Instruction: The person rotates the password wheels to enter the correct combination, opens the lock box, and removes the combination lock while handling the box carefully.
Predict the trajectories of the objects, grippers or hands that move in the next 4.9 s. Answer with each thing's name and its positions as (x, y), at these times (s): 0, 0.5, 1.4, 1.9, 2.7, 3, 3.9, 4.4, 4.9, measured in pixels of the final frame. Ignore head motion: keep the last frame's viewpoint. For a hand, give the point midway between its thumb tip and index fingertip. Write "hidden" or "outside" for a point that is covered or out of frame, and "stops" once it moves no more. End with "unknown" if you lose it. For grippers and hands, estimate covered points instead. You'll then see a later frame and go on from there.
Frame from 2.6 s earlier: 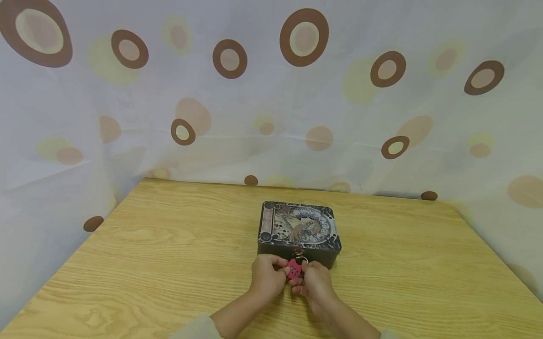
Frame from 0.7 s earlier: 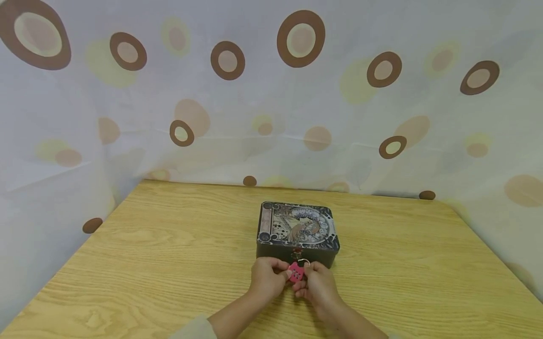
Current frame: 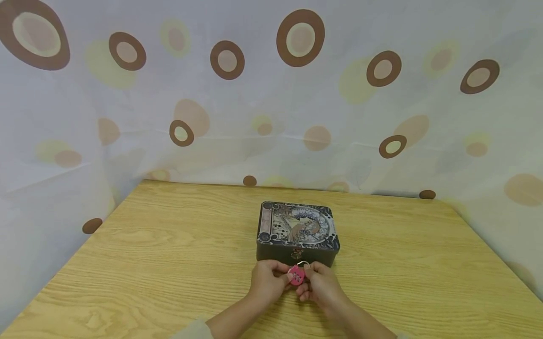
pink combination padlock: (296, 275) (298, 278) (299, 279) (303, 279) (316, 281) (322, 283) (335, 284) (343, 284) (348, 283)
left hand: (298, 271) (299, 272) (301, 273) (305, 274) (315, 280) (321, 281) (332, 281) (340, 280) (344, 280)
right hand: (308, 266) (309, 268) (308, 270) (310, 276) (325, 273) (330, 275) (344, 275) (351, 275) (357, 275)

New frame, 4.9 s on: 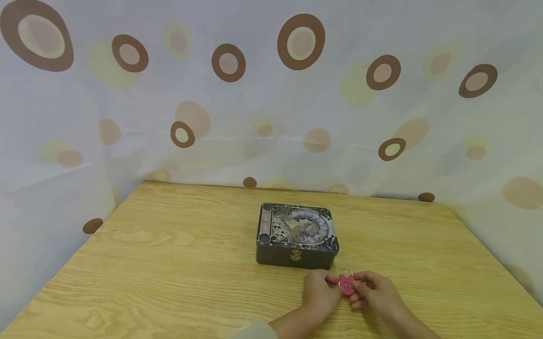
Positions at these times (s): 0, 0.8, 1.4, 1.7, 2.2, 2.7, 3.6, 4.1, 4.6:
pink combination padlock: (347, 284) (356, 279) (360, 275) (361, 272) (361, 265) (361, 262) (358, 259) (358, 259) hidden
left hand: (343, 281) (351, 275) (357, 273) (359, 271) (364, 268) stops
right hand: (356, 277) (365, 271) (369, 267) (371, 265) (371, 258) (370, 255) stops

